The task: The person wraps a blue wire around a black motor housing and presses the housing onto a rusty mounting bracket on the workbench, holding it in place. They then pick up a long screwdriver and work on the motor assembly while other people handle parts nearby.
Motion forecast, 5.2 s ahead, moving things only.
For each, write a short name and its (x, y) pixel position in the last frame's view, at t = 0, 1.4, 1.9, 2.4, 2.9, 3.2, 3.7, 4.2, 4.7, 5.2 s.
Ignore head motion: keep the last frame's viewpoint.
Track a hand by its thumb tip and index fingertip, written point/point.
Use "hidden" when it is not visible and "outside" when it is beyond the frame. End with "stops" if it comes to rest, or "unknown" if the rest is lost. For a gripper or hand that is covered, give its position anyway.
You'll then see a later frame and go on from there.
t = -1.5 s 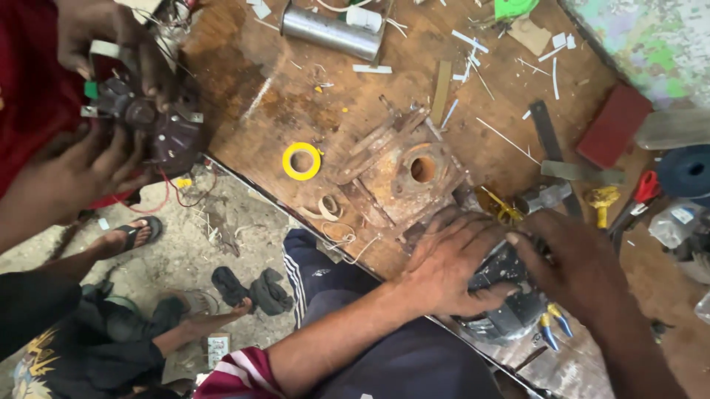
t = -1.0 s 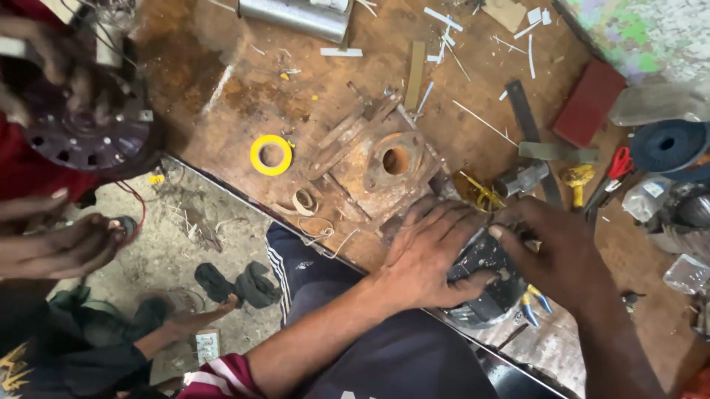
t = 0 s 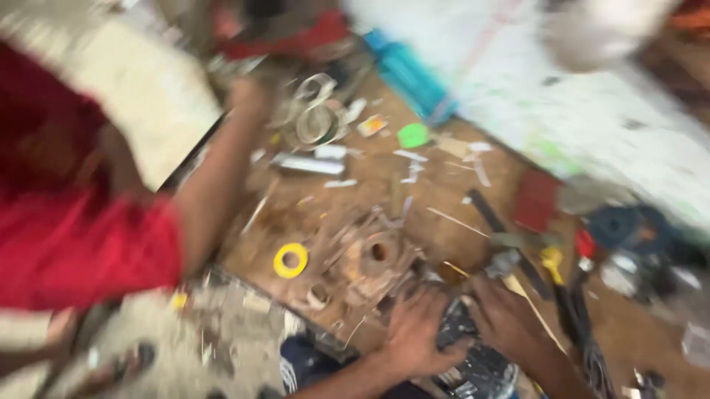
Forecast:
black paint-speckled motor cover: (457, 327) (453, 316) (465, 356) (472, 354) (510, 362) (487, 341) (457, 321) (488, 347) (486, 342) (482, 340)
small steel bowl of screws: hidden hidden hidden hidden hidden hidden hidden outside outside (552, 373)
left hand: (469, 349)/(458, 298) (436, 305)/(425, 270) (461, 345)/(457, 305) (467, 344)/(467, 305) (495, 338)/(490, 309) (471, 320)/(472, 294) (441, 305)/(431, 272) (475, 326)/(473, 297) (477, 321)/(474, 297) (481, 318)/(469, 292)
right hand: (471, 303)/(471, 286) (456, 280)/(454, 267) (452, 301)/(450, 292) (462, 303)/(461, 295) (573, 355)/(575, 351) (628, 358)/(632, 353) outside outside outside outside

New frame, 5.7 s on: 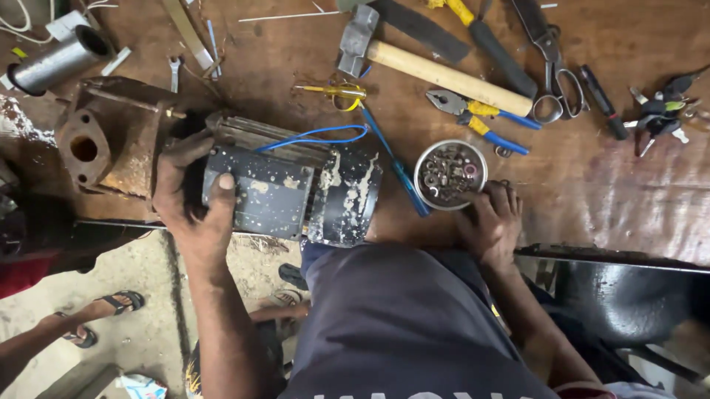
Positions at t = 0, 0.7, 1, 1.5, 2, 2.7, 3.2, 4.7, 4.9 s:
black paint-speckled motor cover: (260, 193) (262, 190) (260, 192) (259, 194) (263, 190) (277, 189) (270, 208) (286, 207) (283, 207)
small metal screw: hidden hidden hidden hidden hidden (451, 166) (366, 232) (347, 230) (346, 231)
left hand: (229, 174)/(210, 147) (230, 175)/(211, 148) (229, 174)/(210, 147) (228, 177)/(208, 148) (229, 175)/(211, 148) (248, 184)/(205, 149) (259, 199)/(243, 168) (286, 204)/(250, 166) (286, 204)/(248, 165)
right hand: (457, 209)/(466, 195) (439, 217)/(461, 176) (431, 215)/(456, 173) (447, 195)/(457, 172) (453, 173)/(463, 160) (453, 172)/(459, 169) (373, 236)/(371, 225) (351, 229)/(354, 228) (349, 230)/(353, 231)

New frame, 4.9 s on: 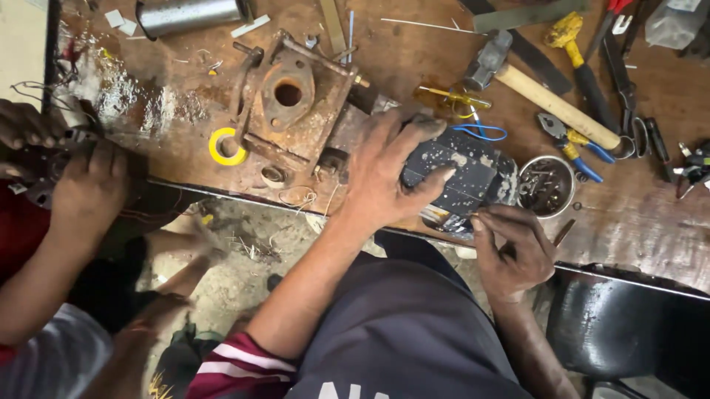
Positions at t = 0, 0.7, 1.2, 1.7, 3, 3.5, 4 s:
right hand: (474, 215)/(487, 215) (473, 216)/(483, 218) (473, 221)/(476, 216) (472, 233)/(474, 225) (462, 230)/(476, 225) (463, 223)/(481, 224) (461, 226)/(473, 224)

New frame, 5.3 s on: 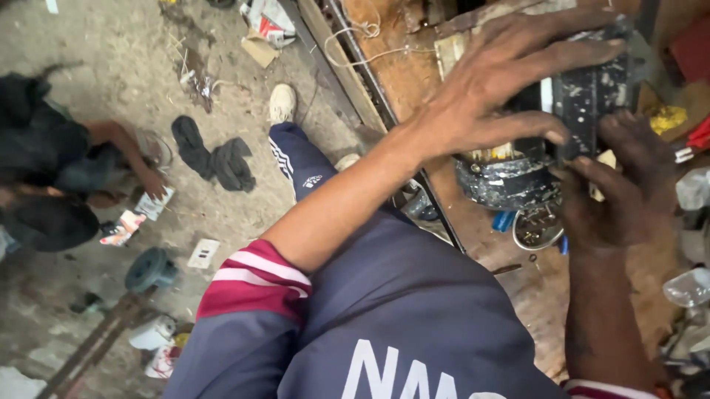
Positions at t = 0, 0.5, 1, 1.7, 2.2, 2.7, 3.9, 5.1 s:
black paint-speckled motor cover: (588, 94) (583, 93) (584, 89) (569, 92) (575, 94) (566, 95) (573, 96) (593, 101)
left hand: (560, 145)/(609, 50) (555, 144)/(594, 47) (558, 153)/(596, 35) (561, 169)/(552, 43) (561, 166)/(553, 56) (560, 164)/(550, 57) (555, 185)/(548, 68) (572, 134)/(576, 66)
right hand: (558, 159)/(579, 160) (573, 156)/(588, 156) (576, 149)/(586, 148) (577, 159)/(574, 150) (568, 162)/(573, 154) (558, 165)/(564, 156) (565, 157)/(590, 150) (588, 161)/(606, 159)

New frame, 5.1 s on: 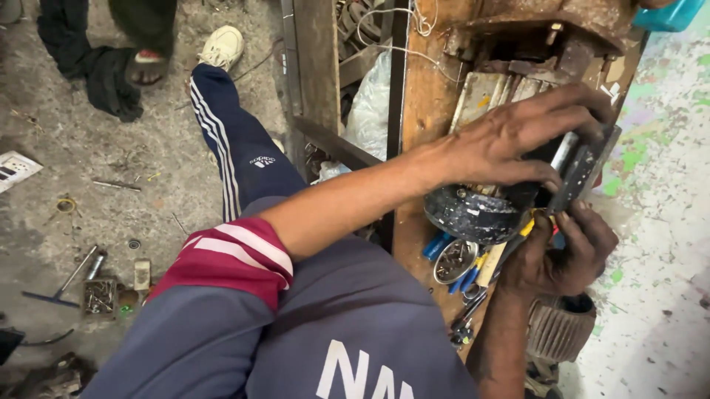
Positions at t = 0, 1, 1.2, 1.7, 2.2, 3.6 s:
black paint-speckled motor cover: (582, 168) (586, 155) (588, 155) (576, 155) (585, 164) (585, 177)
long blue-handled screwdriver: (436, 246) (436, 246) (436, 246) (436, 246) (436, 246) (546, 310)
left hand: (559, 187)/(598, 134) (535, 210)/(607, 133) (540, 212)/(610, 145) (524, 201)/(580, 158) (530, 211)/(584, 162) (532, 223)/(582, 180)
right hand: (549, 216)/(563, 218) (546, 204)/(554, 204) (551, 205)/(554, 203) (531, 207)/(538, 201) (572, 235)/(595, 229) (551, 339)/(568, 332)

